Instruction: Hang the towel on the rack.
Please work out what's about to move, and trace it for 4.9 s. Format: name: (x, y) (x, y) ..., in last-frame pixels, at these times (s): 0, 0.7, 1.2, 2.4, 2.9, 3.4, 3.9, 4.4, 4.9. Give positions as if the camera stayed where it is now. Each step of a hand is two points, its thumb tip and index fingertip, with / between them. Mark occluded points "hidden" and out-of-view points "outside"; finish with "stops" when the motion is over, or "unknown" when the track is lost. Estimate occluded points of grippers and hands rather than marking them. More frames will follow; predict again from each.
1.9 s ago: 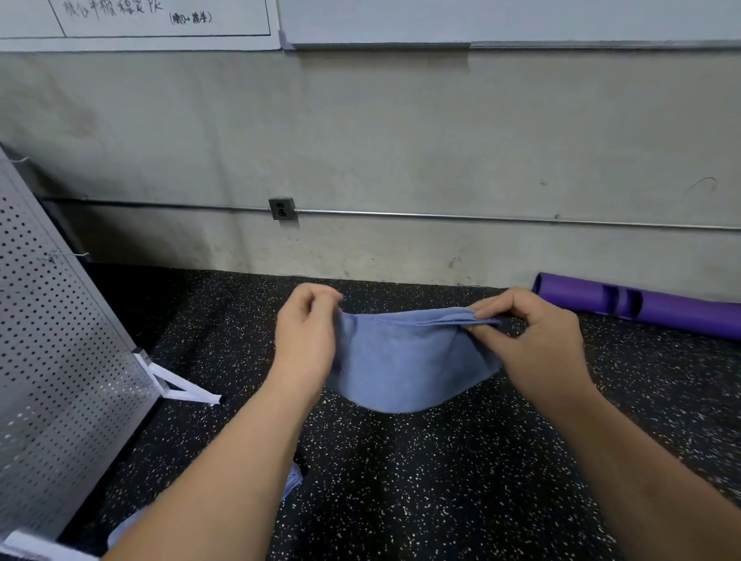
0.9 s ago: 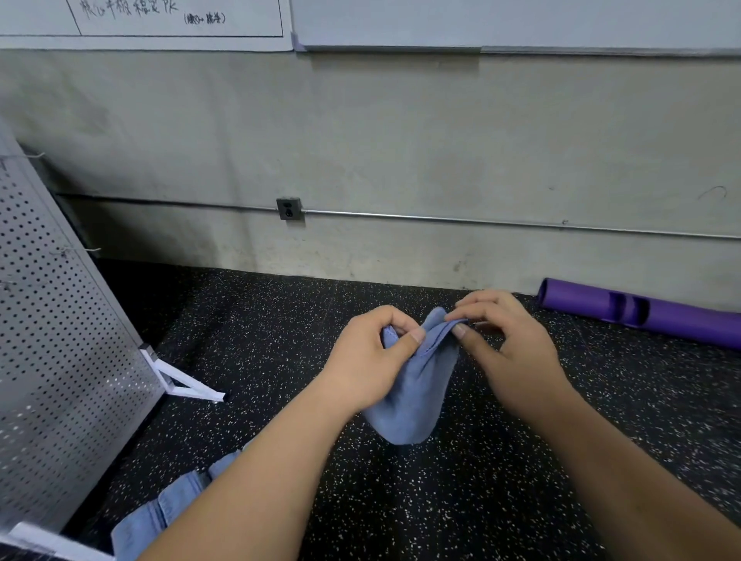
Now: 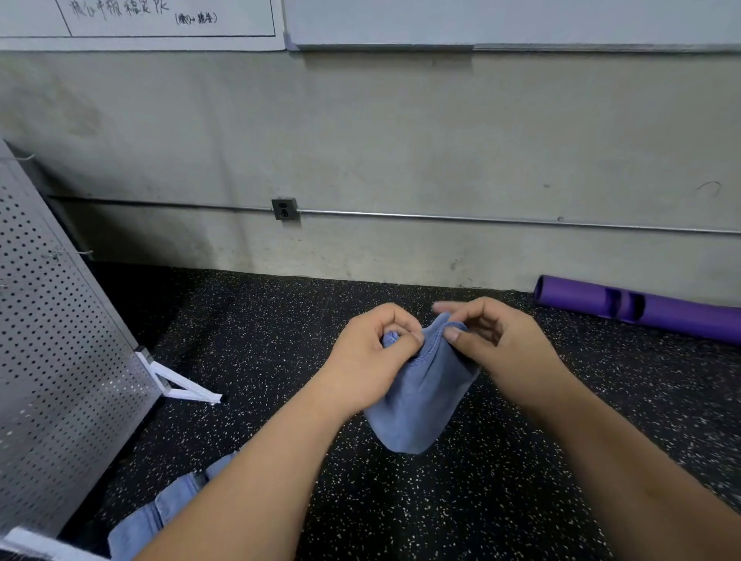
blue towel: (421, 387) (424, 339) (420, 350) (419, 358) (421, 342) (421, 343) (422, 364) (424, 343) (421, 352)
left hand: (414, 339)/(418, 341) (314, 312)/(334, 292) (322, 322)/(327, 308) (317, 310)/(311, 311) (305, 290)/(303, 292) (306, 291)/(309, 304) (326, 305)/(323, 314) (326, 312)/(317, 293) (324, 317)/(337, 312)
right hand: (449, 338)/(450, 329) (515, 315)/(518, 291) (522, 325)/(519, 318) (511, 317)/(515, 318) (525, 295)/(526, 291) (527, 303)/(518, 314) (505, 307)/(507, 308) (513, 316)/(500, 307) (508, 323)/(497, 316)

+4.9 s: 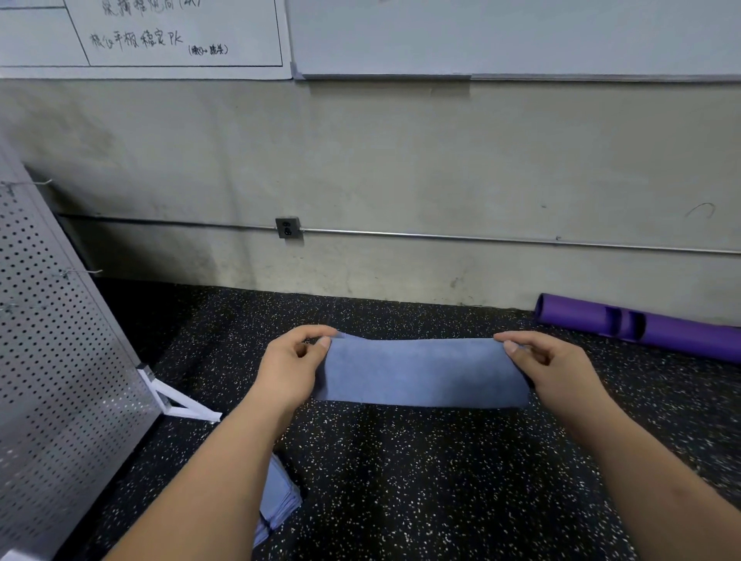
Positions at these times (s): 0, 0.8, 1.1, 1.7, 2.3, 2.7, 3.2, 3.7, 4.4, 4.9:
blue towel: (421, 372) (420, 363) (418, 367) (419, 380) (424, 367) (421, 361) (423, 370) (422, 368) (410, 382) (400, 398)
left hand: (327, 337)/(339, 332) (321, 352)/(331, 331) (325, 356)/(331, 331) (332, 368)/(333, 363) (331, 333)/(330, 359) (322, 333)/(325, 336) (340, 368)/(348, 357) (334, 387)/(340, 351) (403, 409)/(391, 391) (399, 397)/(385, 399)
right hand: (507, 344)/(496, 337) (510, 345)/(496, 334) (501, 350)/(495, 336) (500, 371)/(494, 365) (511, 340)/(495, 343) (504, 349)/(497, 327) (500, 375)/(496, 346) (503, 360)/(504, 315) (437, 332)/(434, 282) (452, 322)/(459, 278)

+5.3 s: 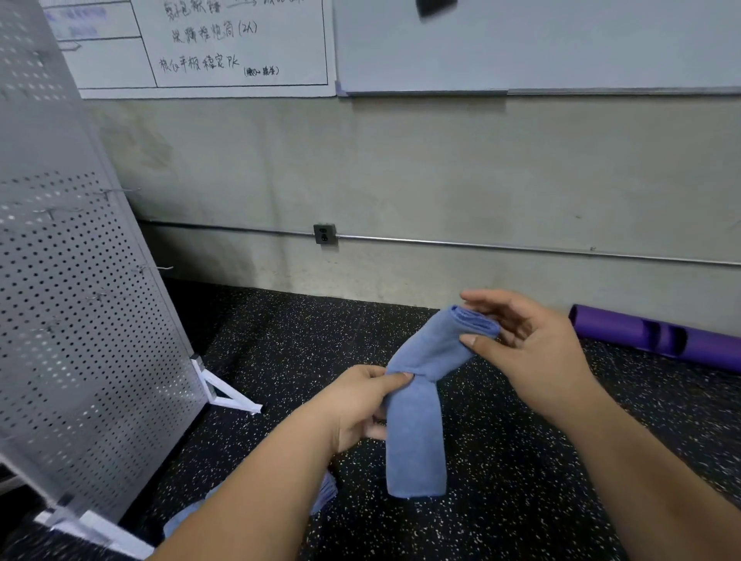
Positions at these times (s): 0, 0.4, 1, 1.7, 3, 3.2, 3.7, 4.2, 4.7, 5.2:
blue towel: (417, 377) (377, 379) (302, 388) (270, 401) (256, 399) (210, 397) (101, 292) (121, 181) (99, 66) (108, 58)
left hand: (411, 377)/(414, 388) (345, 369)/(355, 372) (243, 350)/(273, 363) (224, 369)/(229, 357) (205, 392)/(197, 408) (127, 404)/(122, 409) outside (12, 108)/outside outside (34, 3)/(36, 3)
right hand: (466, 345)/(467, 299) (427, 401)/(394, 377) (310, 451)/(280, 443) (244, 403)/(252, 383) (207, 413)/(227, 393) (140, 407)/(161, 395) outside (52, 107)/(50, 94) (68, 8)/outside (94, 14)/(80, 1)

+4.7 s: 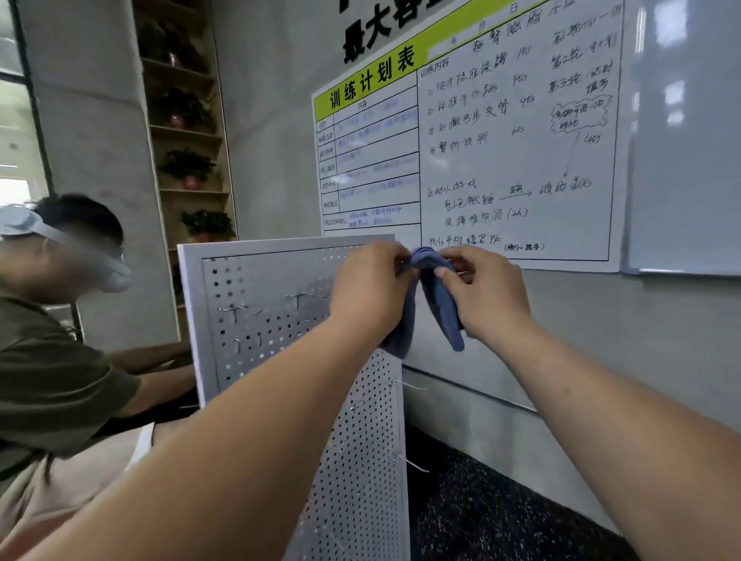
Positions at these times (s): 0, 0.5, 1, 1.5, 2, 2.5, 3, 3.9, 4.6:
blue towel: (426, 289) (427, 270) (414, 303) (412, 301) (404, 312) stops
left hand: (411, 266)/(411, 265) (402, 254)/(402, 253) (408, 279)/(398, 277) (408, 282)/(398, 278) (419, 349)/(411, 319) outside outside outside outside
right hand: (439, 269)/(436, 259) (436, 253)/(430, 245) (423, 279)/(417, 272) (428, 291)/(429, 273) (440, 384)/(442, 363) outside outside outside outside

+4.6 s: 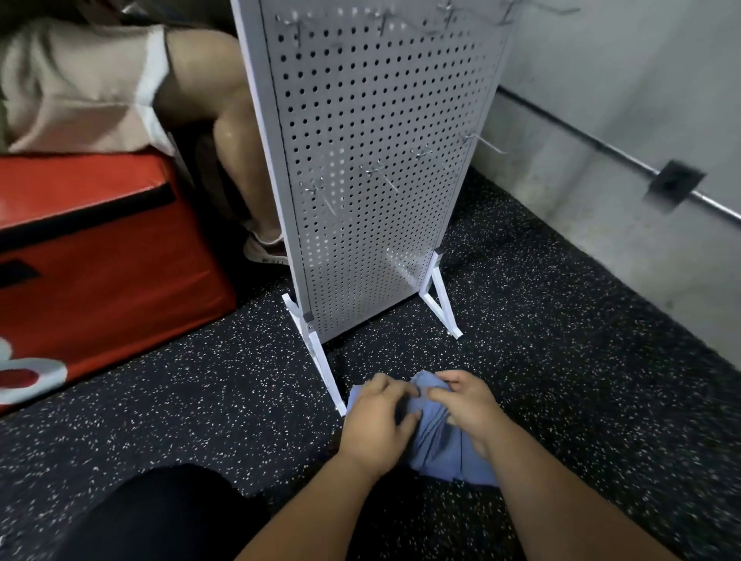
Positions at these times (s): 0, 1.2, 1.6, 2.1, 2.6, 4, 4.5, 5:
blue towel: (427, 416) (442, 329) (529, 138) outside outside outside stops
left hand: (419, 410)/(417, 391) (437, 327)/(415, 303) (530, 80)/(498, 71) unknown
right hand: (423, 394)/(430, 379) (461, 312)/(456, 267) (554, 105)/(572, 34) outside outside outside (463, 258)/(473, 228) (416, 394)/(426, 368)

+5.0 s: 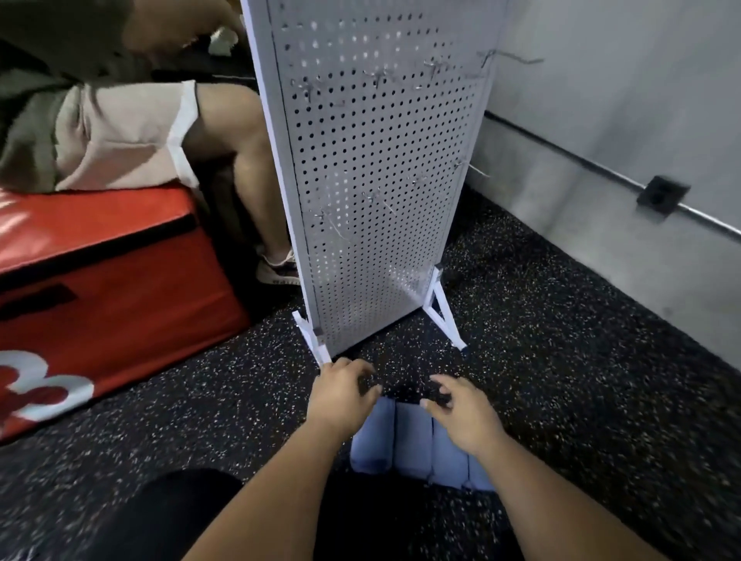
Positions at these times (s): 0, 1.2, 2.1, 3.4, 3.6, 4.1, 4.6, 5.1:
blue towel: (374, 436) (376, 427) (396, 388) outside outside outside outside outside
left hand: (381, 384)/(374, 370) (372, 418)/(365, 402) (391, 375)/(386, 363) outside outside outside outside outside
right hand: (420, 399)/(429, 375) (385, 426)/(388, 404) (403, 381)/(400, 380) outside outside outside outside outside

